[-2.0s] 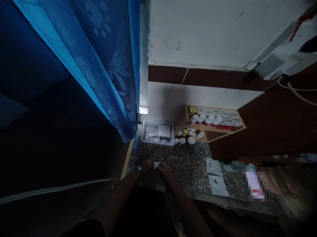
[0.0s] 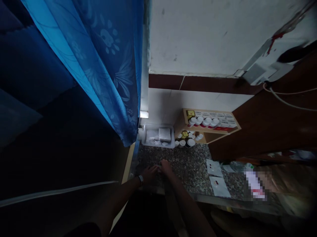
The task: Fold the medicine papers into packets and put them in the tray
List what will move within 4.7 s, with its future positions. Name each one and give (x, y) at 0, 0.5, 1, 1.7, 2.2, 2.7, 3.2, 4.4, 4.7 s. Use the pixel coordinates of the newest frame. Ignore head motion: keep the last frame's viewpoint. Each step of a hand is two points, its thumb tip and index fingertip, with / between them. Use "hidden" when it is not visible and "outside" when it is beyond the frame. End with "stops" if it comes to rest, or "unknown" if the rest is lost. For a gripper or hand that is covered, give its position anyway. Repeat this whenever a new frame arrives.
left hand: (155, 177)/(159, 172) (156, 180)/(159, 171) (155, 179)/(160, 168) (157, 168)/(157, 170) (158, 168)/(157, 169) (157, 168)/(158, 166) (159, 168)/(156, 172) (156, 181)/(160, 170) (158, 181)/(160, 170)
right hand: (160, 166)/(160, 166) (160, 167)/(161, 168) (158, 164)/(158, 164) (159, 166)/(157, 159) (158, 167)/(157, 165) (158, 168)/(154, 167) (159, 168)/(160, 166) (162, 167)/(161, 168) (162, 168)/(160, 169)

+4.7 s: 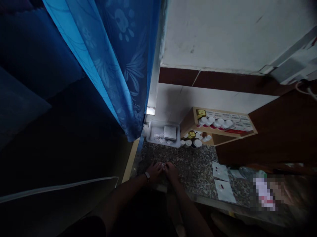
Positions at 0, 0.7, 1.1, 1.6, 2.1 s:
right hand: (165, 166)/(164, 167) (164, 167)/(163, 169) (163, 169)/(161, 167) (165, 173)/(162, 167) (168, 174)/(165, 170)

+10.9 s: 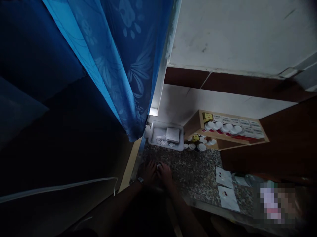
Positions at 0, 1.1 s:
white medicine paper: (158, 167) (162, 140)
right hand: (159, 170)/(158, 168) (162, 142)/(160, 141)

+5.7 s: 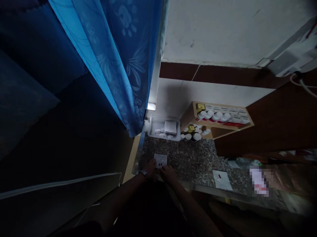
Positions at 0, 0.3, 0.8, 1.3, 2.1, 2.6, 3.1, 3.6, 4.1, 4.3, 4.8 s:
right hand: (162, 173)/(160, 171) (163, 168)/(160, 164) (163, 160)/(160, 155) (167, 161)/(166, 157) (166, 164)/(162, 159) (172, 157)/(169, 153) (170, 168)/(171, 160) (167, 163)/(165, 162) (164, 163)/(161, 158) (164, 163)/(160, 159) (166, 161)/(163, 157)

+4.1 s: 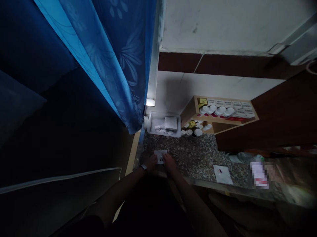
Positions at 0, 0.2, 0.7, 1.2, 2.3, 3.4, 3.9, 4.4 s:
left hand: (157, 164)/(158, 162) (156, 163)/(157, 162) (158, 162)/(158, 162) (159, 162)/(158, 162) (162, 164)/(163, 156) (163, 163)/(164, 165) stops

